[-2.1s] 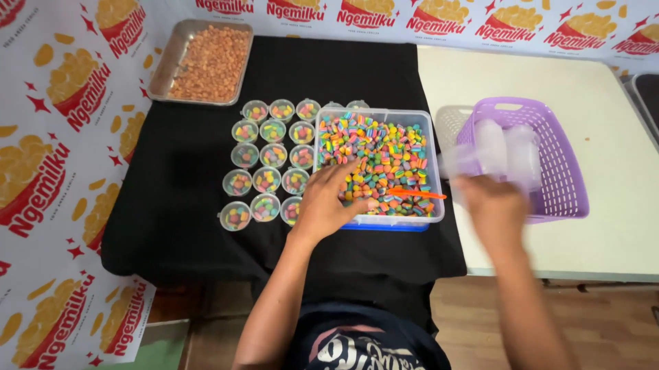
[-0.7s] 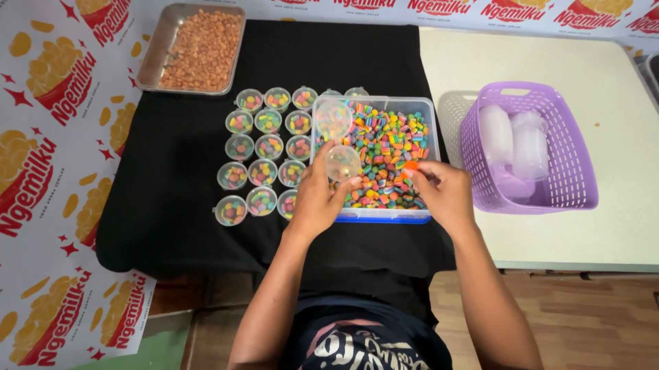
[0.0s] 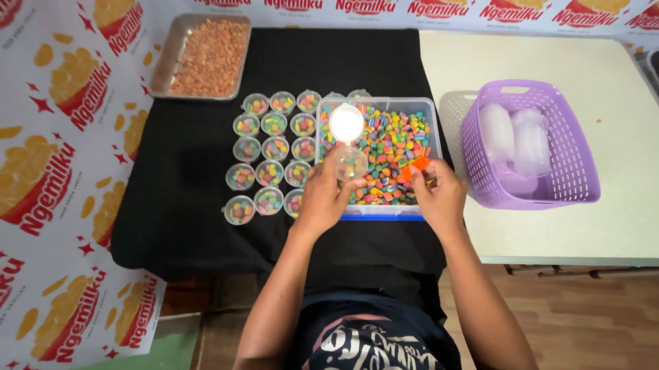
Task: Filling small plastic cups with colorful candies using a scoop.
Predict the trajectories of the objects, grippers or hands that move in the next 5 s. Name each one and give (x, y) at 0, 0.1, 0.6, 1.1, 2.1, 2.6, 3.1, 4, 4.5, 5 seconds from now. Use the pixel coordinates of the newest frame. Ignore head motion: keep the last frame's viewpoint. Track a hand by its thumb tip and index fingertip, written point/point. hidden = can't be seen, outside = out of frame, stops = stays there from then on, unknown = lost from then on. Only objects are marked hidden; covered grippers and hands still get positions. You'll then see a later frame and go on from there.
small clear plastic cup with hinged lid: (350, 164) (350, 162) (353, 167) (353, 168) (353, 169) (353, 169) (352, 170) (354, 172) stops
small orange plastic scoop: (415, 168) (417, 165) (417, 167) (417, 171) (408, 174) (409, 173) (409, 175) (419, 169) (394, 161) (365, 168)
left hand: (367, 183)/(344, 146) (367, 184)/(345, 146) (365, 189)/(347, 150) (367, 190)/(348, 150) (367, 192)/(349, 151) (368, 192)/(349, 151) (368, 192)/(349, 151) (367, 193)/(349, 154) (371, 197)/(354, 158) (371, 197)/(354, 159)
right hand: (412, 169)/(421, 167) (414, 168)/(419, 156) (419, 167)/(426, 147) (424, 168)/(435, 149) (411, 172)/(412, 153) (413, 170)/(417, 152) (412, 174)/(408, 160) (428, 166)/(437, 143) (404, 160)/(417, 138) (375, 174)/(374, 156)

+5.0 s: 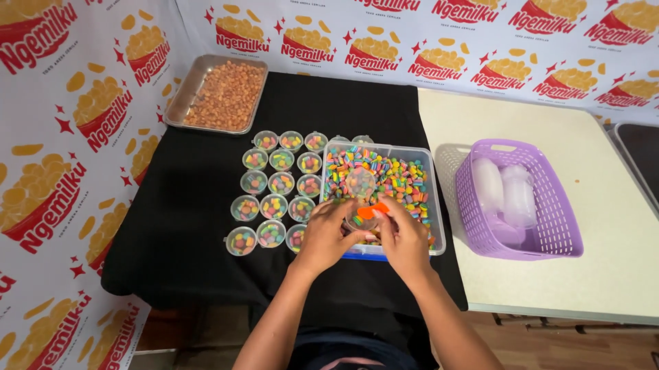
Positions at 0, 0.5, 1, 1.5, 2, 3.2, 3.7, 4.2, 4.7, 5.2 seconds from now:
small orange plastic scoop: (375, 210) (373, 213) (378, 211) (373, 215) (378, 214) (409, 207) (412, 207) (404, 213) (396, 218) (395, 219)
left hand: (374, 237)/(359, 200) (372, 238)/(358, 200) (372, 240)/(358, 200) (370, 239)/(356, 200) (372, 242)/(358, 202) (372, 238)/(362, 197) (366, 231)/(356, 195) (364, 229)/(356, 196) (369, 236)/(355, 199) (368, 239)/(355, 200)
right hand: (379, 215)/(379, 198) (379, 215)/(382, 193) (382, 212)/(385, 191) (376, 218)/(380, 196) (382, 217)/(388, 195) (411, 212)/(428, 191) (418, 212)/(428, 191) (410, 214)/(412, 199) (401, 218)/(399, 202) (402, 220)/(401, 199)

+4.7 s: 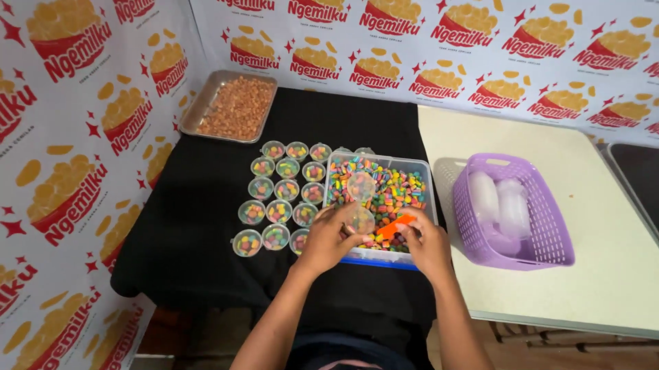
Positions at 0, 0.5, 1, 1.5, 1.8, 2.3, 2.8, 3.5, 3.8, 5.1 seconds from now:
small orange plastic scoop: (396, 225) (396, 226) (395, 227) (393, 227) (396, 226) (397, 222) (391, 224) (388, 221) (389, 220) (370, 217)
right hand: (401, 226)/(399, 210) (402, 227)/(401, 207) (399, 225)/(403, 205) (398, 228)/(399, 208) (401, 228)/(403, 207) (404, 226)/(407, 209) (394, 227)/(397, 216) (399, 216)/(391, 215) (407, 215)/(399, 211) (384, 215)/(377, 215)

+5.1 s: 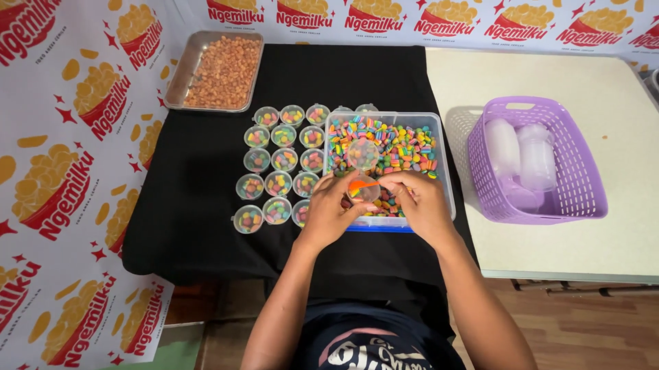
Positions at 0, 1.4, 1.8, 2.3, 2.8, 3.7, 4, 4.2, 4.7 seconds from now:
small orange plastic scoop: (371, 184) (374, 192) (378, 188) (374, 193) (373, 188) (381, 186) (406, 178) (404, 186) (400, 189)
right hand: (387, 181)/(378, 181) (392, 190)/(377, 192) (399, 190)/(382, 190) (392, 193)/(377, 195) (392, 191)/(381, 192) (396, 191)/(390, 188) (422, 183)/(418, 175) (417, 187)/(412, 182) (411, 191)/(403, 186)

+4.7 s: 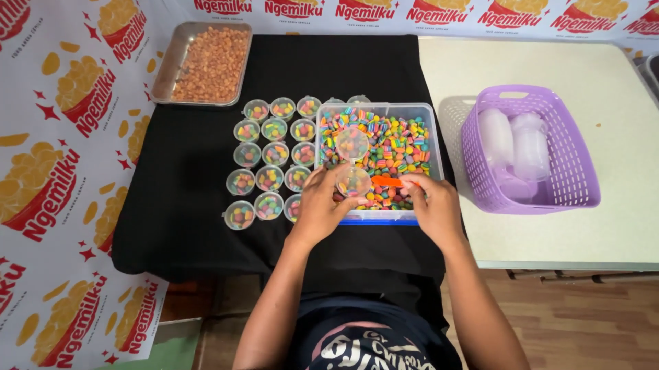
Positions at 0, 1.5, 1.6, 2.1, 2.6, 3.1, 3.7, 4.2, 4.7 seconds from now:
small orange plastic scoop: (392, 182) (400, 169) (392, 171) (367, 177) (371, 172) (375, 177) (373, 176) (367, 179) (365, 185)
right hand: (404, 183)/(396, 179) (423, 164)/(414, 159) (414, 167)/(406, 160) (385, 165)/(377, 166) (396, 151)/(385, 164) (386, 175)/(383, 174) (376, 179)/(375, 175) (375, 183)/(373, 179) (369, 189)/(372, 182)

